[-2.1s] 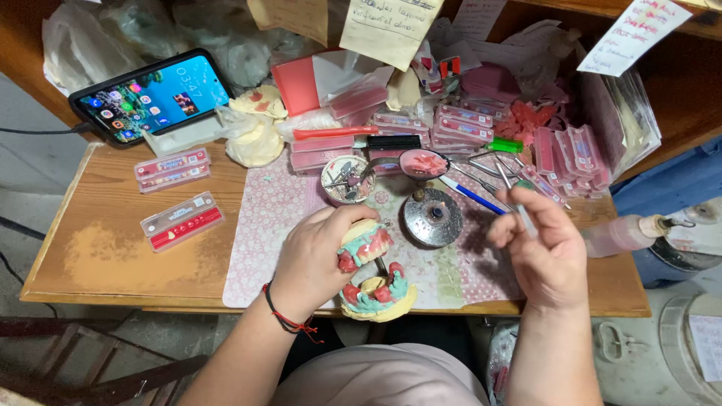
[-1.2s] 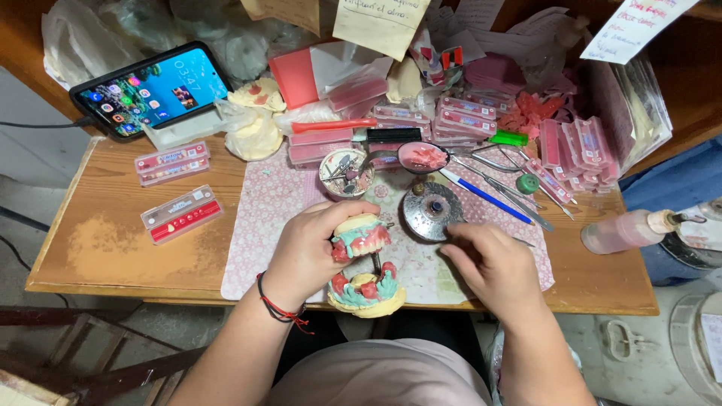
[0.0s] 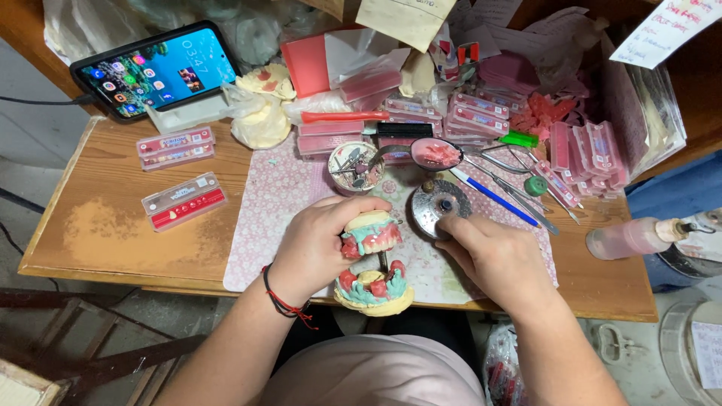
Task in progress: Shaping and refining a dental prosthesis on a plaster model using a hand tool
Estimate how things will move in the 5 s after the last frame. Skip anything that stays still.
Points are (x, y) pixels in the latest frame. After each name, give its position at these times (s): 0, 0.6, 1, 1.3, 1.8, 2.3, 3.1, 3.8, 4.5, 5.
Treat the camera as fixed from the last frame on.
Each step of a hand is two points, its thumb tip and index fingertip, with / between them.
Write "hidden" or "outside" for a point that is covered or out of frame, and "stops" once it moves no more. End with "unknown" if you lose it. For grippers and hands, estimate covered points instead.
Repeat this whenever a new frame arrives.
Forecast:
left hand: (382, 244)/(385, 207) (381, 242)/(385, 206) (381, 243)/(384, 206) (381, 243)/(384, 205) (381, 242)/(384, 206) (377, 244)/(386, 209) (380, 244)/(383, 206) (373, 243)/(376, 208) (339, 242)/(375, 219) (349, 243)/(377, 221)
right hand: (445, 241)/(441, 227) (436, 246)/(443, 233) (435, 245)/(445, 243) (433, 248)/(441, 229) (430, 242)/(440, 242) (492, 205)/(516, 216) (453, 143)/(457, 135) (394, 337)/(429, 221) (376, 321)/(397, 233) (375, 313)/(398, 238)

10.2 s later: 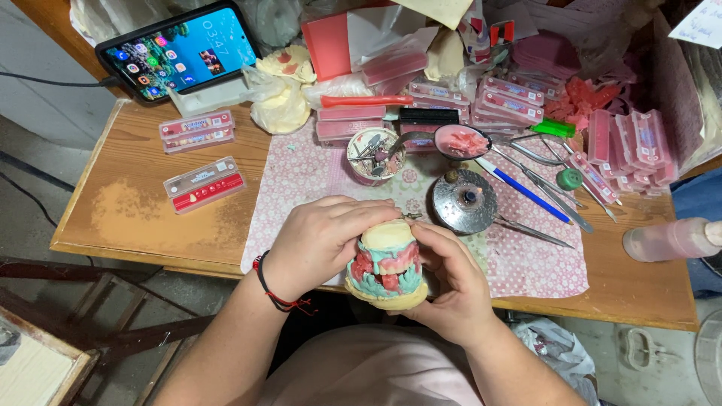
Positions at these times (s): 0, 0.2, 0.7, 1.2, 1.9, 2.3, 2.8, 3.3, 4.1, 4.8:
plaster dental model with wax denture on articulator: (387, 263) (386, 264) (387, 256) (385, 252) stops
left hand: (360, 232)/(395, 212) (358, 233)/(394, 211) (360, 233)/(391, 192) (372, 232)/(390, 194) (379, 224)/(377, 200) (367, 227)/(377, 196) (365, 225)/(376, 196) (368, 225)/(377, 195) (368, 225)/(375, 195) (372, 230)/(374, 219)
right hand: (389, 306)/(416, 233) (389, 307)/(417, 232) (388, 312)/(427, 214) (402, 256)/(419, 185) (391, 226)/(389, 182) stops

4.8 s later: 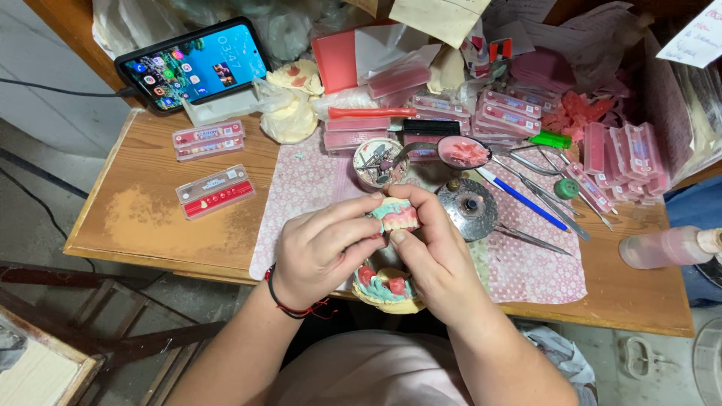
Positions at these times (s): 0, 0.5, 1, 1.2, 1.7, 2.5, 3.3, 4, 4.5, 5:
right hand: (398, 234)/(393, 191) (398, 237)/(394, 192) (399, 236)/(392, 192) (398, 236)/(393, 193) (407, 236)/(395, 191) (408, 236)/(396, 193) (418, 234)/(399, 189) stops

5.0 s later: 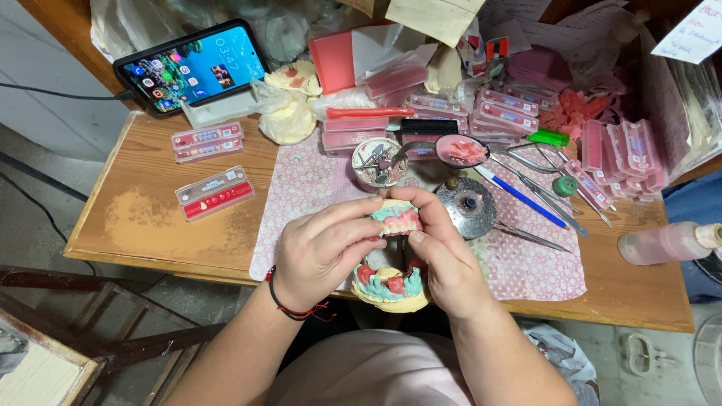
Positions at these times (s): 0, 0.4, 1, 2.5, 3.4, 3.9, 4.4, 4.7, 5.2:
left hand: (379, 234)/(384, 227) (381, 236)/(384, 228) (382, 236)/(378, 206) (380, 239)/(382, 204) (381, 239)/(380, 203) (379, 240)/(381, 205) (380, 241)/(380, 204) (382, 243)/(383, 188) (394, 243)/(392, 191)
right hand: (420, 236)/(402, 192) (419, 237)/(401, 192) (415, 241)/(426, 223) (416, 229)/(417, 229) (414, 232)/(416, 222) (412, 234)/(418, 225) (427, 238)/(437, 218) (471, 243)/(476, 237) (540, 248)/(538, 251)

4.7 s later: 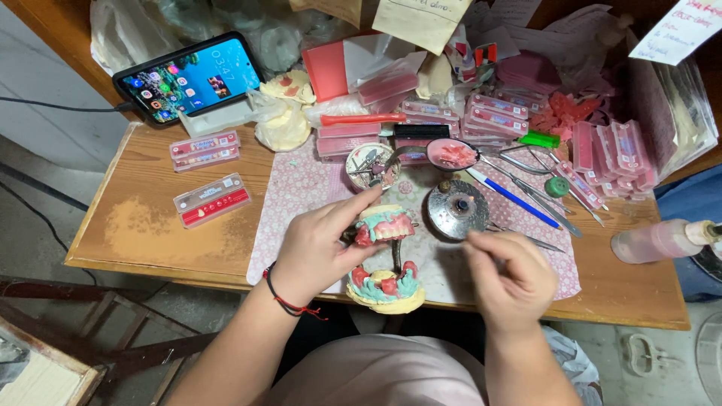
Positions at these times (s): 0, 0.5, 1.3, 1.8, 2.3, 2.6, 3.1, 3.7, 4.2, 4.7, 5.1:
plaster dental model with wax denture on articulator: (385, 258) (384, 258) (380, 242) (383, 244) (392, 270) stops
thin metal wax carving tool: (526, 238) (523, 240) (543, 249) (525, 226) stops
left hand: (377, 244)/(376, 190) (388, 245)/(386, 193) (379, 203)/(372, 178) (381, 202)/(369, 194) (404, 220)/(382, 219) (424, 234)/(402, 231) (419, 226)/(401, 228) (414, 229)/(399, 231) stops
right hand: (464, 242)/(469, 236) (534, 247)/(532, 250) (524, 241)/(522, 231) (537, 225)/(513, 213) (544, 223)/(515, 214) stops

